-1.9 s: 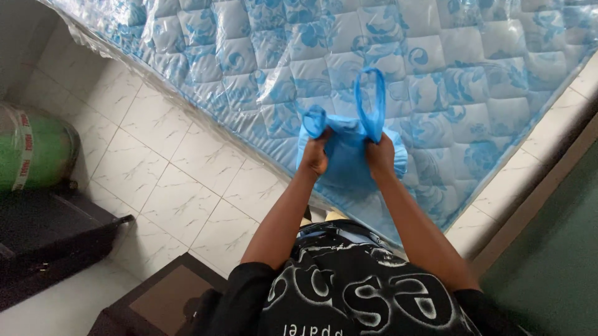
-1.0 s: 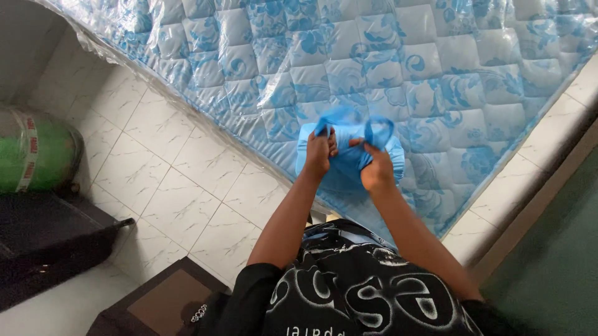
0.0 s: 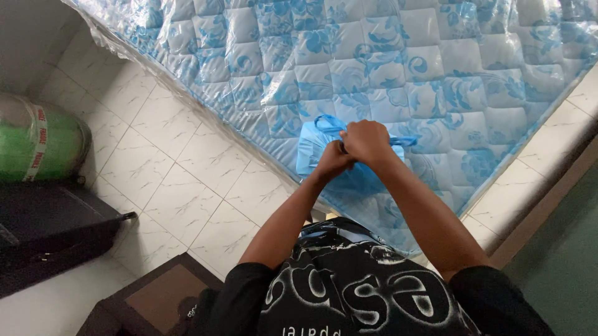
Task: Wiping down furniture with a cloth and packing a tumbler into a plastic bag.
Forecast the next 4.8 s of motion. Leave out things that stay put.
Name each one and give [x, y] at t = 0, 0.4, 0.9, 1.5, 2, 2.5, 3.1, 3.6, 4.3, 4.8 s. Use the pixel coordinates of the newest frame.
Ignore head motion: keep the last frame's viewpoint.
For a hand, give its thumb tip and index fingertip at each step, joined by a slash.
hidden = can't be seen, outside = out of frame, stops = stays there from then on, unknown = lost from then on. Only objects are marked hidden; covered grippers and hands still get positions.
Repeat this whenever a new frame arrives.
left hand: [360, 159]/[356, 161] [353, 147]/[356, 158] [355, 147]/[354, 152] [351, 155]/[350, 150] [349, 151]/[350, 149] [349, 151]/[347, 148] [319, 158]/[326, 152] [315, 150]/[320, 147] [355, 156]/[347, 157] [355, 144]/[356, 150]
right hand: [341, 133]/[353, 138] [354, 148]/[355, 144] [361, 156]/[359, 152] [358, 158]/[349, 145] [354, 151]/[347, 143] [371, 140]/[370, 137] [392, 137]/[393, 143] [397, 143]/[398, 148] [357, 141]/[354, 130] [376, 152]/[378, 149]

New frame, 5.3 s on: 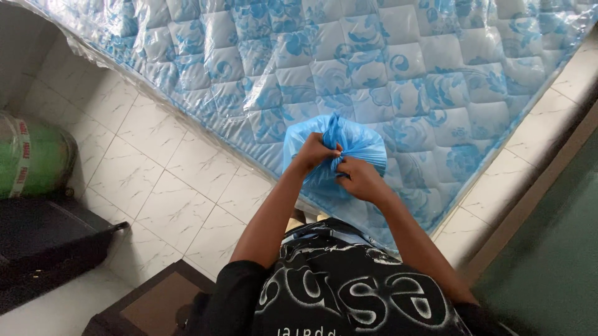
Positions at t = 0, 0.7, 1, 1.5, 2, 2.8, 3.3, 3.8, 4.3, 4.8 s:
blue plastic bag: [335, 155] [332, 156] [332, 157] [333, 157] [332, 156] [330, 157] [307, 180] [241, 237] [223, 276] [242, 324]
left hand: [340, 154]/[339, 151] [331, 148]/[333, 144] [327, 154]/[330, 148] [329, 156]/[331, 154] [321, 163]/[325, 158] [291, 186]/[288, 173] [266, 214]/[263, 205] [229, 257]/[230, 253] [238, 296]/[239, 291] outside/[274, 329]
right hand: [339, 178]/[340, 174] [342, 151]/[333, 147] [336, 151]/[332, 151] [337, 148]/[333, 139] [341, 145]/[340, 143] [336, 163]/[337, 154] [315, 180]/[314, 173] [244, 234]/[241, 228] [221, 272]/[215, 270] [239, 320]/[227, 319]

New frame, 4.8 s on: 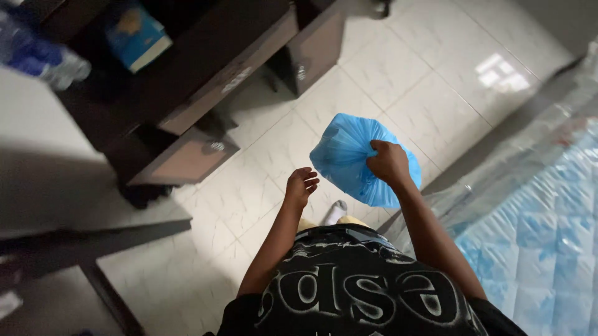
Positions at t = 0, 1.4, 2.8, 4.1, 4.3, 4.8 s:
blue plastic bag: [363, 160] [264, 189] [257, 190] [267, 185] [268, 188] [254, 193]
brown cabinet door with metal handle: [187, 159] [187, 159] [187, 159] [195, 170] [193, 179] [182, 206]
left hand: [305, 170]/[309, 169] [221, 201]/[224, 199] [226, 176]/[226, 173] [241, 167]/[228, 162] [243, 181]/[230, 180] [221, 233]/[220, 236]
right hand: [374, 160]/[370, 145] [271, 192]/[271, 180] [260, 193]/[261, 188] [272, 186]/[273, 184] [272, 188]/[273, 185] [259, 194]/[260, 191]

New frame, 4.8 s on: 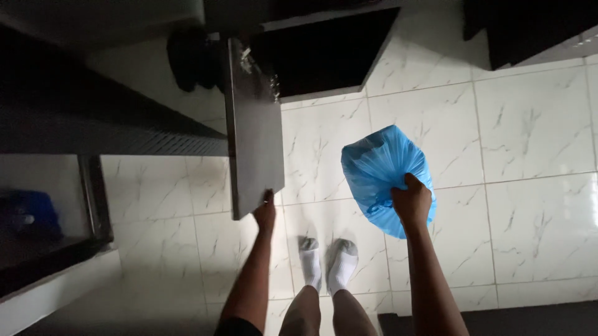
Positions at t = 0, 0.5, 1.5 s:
blue plastic bag: [388, 181] [355, 176] [332, 106]
left hand: [277, 190]/[270, 191] [307, 190]/[297, 194] [306, 130]/[323, 129]
right hand: [398, 190]/[402, 186] [363, 179]/[368, 172] [327, 96]/[331, 89]

